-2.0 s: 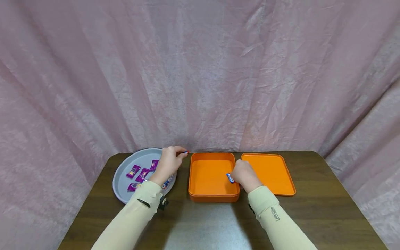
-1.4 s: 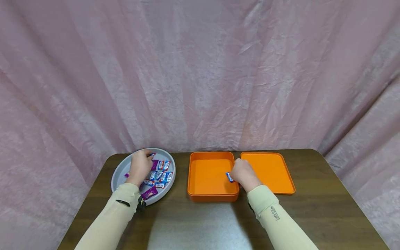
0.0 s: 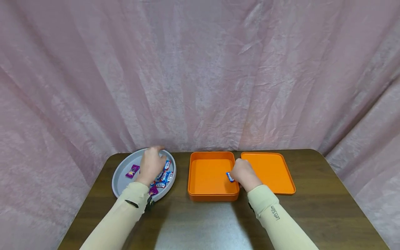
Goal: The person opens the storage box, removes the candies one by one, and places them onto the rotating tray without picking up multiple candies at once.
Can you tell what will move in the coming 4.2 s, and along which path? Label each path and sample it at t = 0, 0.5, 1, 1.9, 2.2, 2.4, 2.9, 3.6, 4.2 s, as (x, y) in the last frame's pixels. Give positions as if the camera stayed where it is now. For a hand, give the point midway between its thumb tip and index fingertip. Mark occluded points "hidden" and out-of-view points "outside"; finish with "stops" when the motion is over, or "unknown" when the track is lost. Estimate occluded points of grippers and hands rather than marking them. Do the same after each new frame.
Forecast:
blue and white wrapped candy: (230, 177) (230, 177) (230, 177) (223, 179) (221, 178) (220, 176) (210, 167) (190, 150) (145, 152)
left hand: (163, 151) (210, 158) (224, 176) (220, 179) (217, 176) (216, 176) (209, 168) (189, 148) (145, 152)

